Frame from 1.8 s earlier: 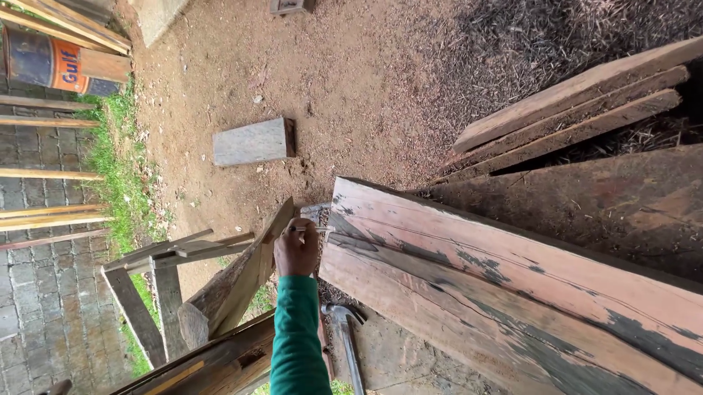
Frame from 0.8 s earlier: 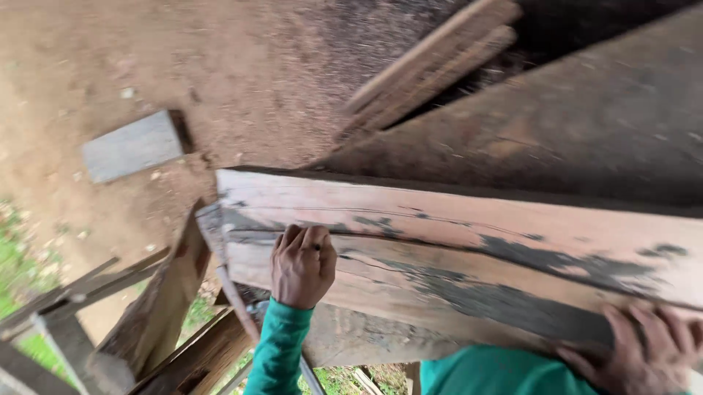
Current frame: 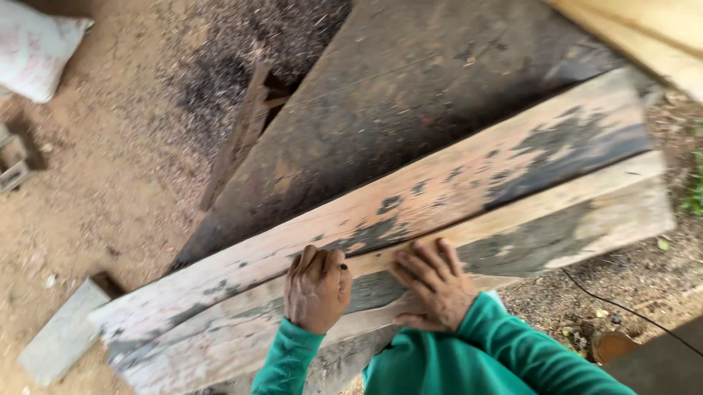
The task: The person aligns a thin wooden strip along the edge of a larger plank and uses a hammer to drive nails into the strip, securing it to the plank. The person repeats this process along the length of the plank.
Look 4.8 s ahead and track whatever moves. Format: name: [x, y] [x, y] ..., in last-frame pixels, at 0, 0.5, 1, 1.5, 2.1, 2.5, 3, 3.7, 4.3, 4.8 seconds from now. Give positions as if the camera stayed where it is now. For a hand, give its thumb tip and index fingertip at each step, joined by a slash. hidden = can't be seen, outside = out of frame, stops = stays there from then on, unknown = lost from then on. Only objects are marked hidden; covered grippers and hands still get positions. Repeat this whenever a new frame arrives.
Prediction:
pen with black end cap: [342, 264] [480, 220] [652, 196] [664, 184] [620, 200] [596, 202] [517, 240] [527, 239] [582, 213] [572, 218]
left hand: [343, 269]/[338, 265] [496, 218]/[495, 209] [654, 198]/[672, 178] [665, 187]/[682, 168] [626, 200]/[635, 184] [601, 205]/[607, 188] [522, 241]/[524, 226] [536, 237]/[540, 223] [585, 217]/[593, 202] [578, 217]/[586, 203]
right hand: [398, 323]/[394, 264] [574, 216]/[608, 188] [660, 176]/[669, 160] [664, 173]/[675, 156] [660, 171]/[671, 153] [656, 166]/[664, 152] [646, 170]/[655, 158] [648, 170]/[655, 159] [654, 173]/[661, 159] [657, 173]/[668, 157]

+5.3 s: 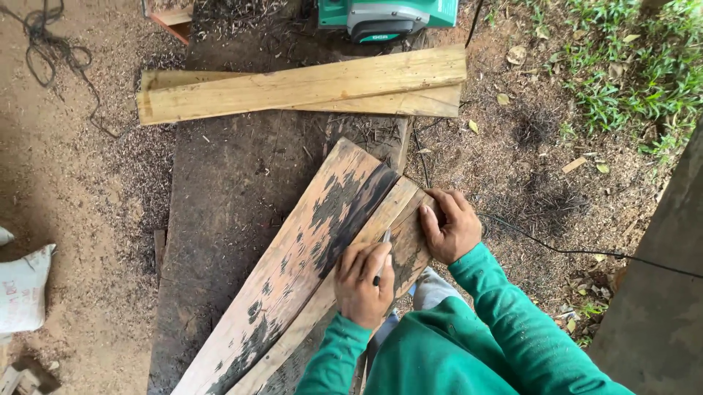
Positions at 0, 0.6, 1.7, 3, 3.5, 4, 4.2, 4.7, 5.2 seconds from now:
pen with black end cap: [382, 257] [389, 249] [385, 250] [315, 340] [288, 372] [268, 391] [273, 388] outside outside
left hand: [387, 256]/[384, 243] [397, 245]/[397, 232] [391, 242]/[389, 230] [321, 339]/[312, 334] [294, 367]/[287, 362] [275, 384]/[270, 378] [276, 387]/[269, 381] outside outside
right hand: [425, 207]/[429, 190] [429, 206]/[433, 188] [422, 205]/[427, 188] [349, 317]/[342, 273] [348, 316]/[341, 272] [349, 315]/[345, 270] stops

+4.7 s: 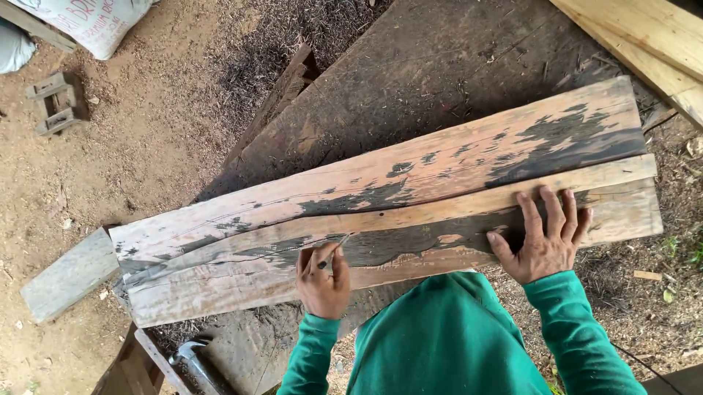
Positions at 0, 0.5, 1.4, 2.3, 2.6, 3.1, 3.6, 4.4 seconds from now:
pen with black end cap: [334, 250] [328, 252] [309, 255] [295, 256] [245, 269] [256, 267] [222, 280] [189, 290]
left hand: [340, 250]/[339, 244] [335, 254]/[333, 245] [321, 249]/[319, 247] [294, 254]/[291, 250] [257, 264]/[254, 261] [261, 264]/[257, 261] [225, 269]/[221, 267] [181, 291]/[189, 283]
right hand: [490, 236]/[522, 195] [493, 235]/[527, 195] [493, 236]/[527, 195] [390, 278]/[396, 228] [392, 279]/[400, 230] [396, 280]/[405, 232] [387, 283]/[405, 235] [398, 280]/[417, 237]

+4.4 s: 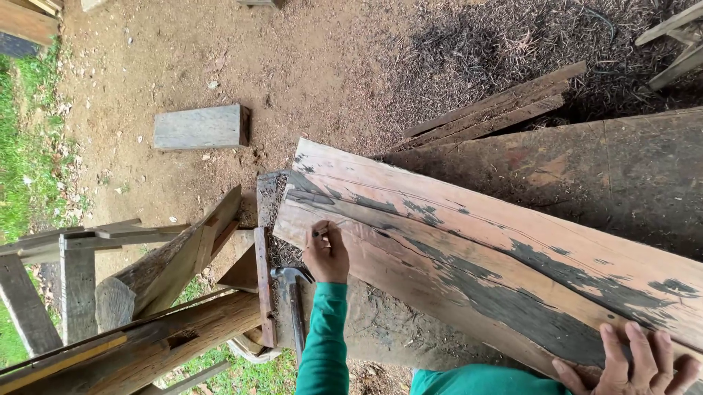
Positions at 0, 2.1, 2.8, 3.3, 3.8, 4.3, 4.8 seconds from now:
pen with black end cap: [326, 232] [277, 215] [295, 222] [353, 234] [389, 242] [372, 240] [389, 240]
left hand: [319, 229]/[328, 224] [279, 208]/[279, 212] [297, 216]/[298, 217] [361, 230]/[360, 231] [393, 239]/[391, 238] [377, 237]/[375, 236] [393, 236]/[390, 234]

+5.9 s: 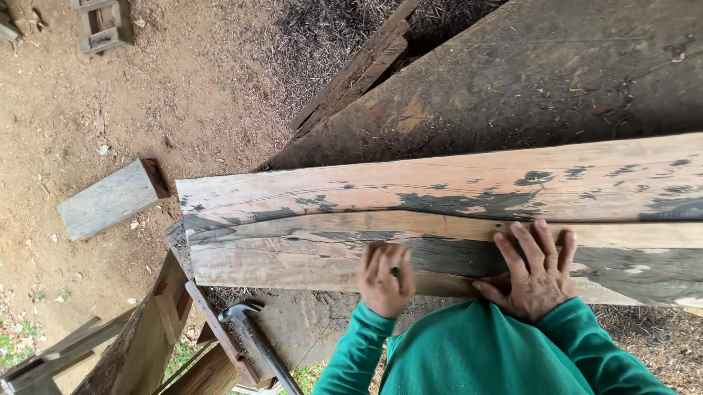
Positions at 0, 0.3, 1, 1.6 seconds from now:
pen with black end cap: [395, 261] [394, 252] [468, 261] [492, 259]
left hand: [404, 253]/[401, 245] [400, 248]/[398, 244] [474, 256]/[474, 255] [496, 258]/[497, 254]
right hand: [477, 287]/[500, 237] [479, 284]/[501, 235] [540, 286]/[573, 235] [587, 274]/[632, 233]

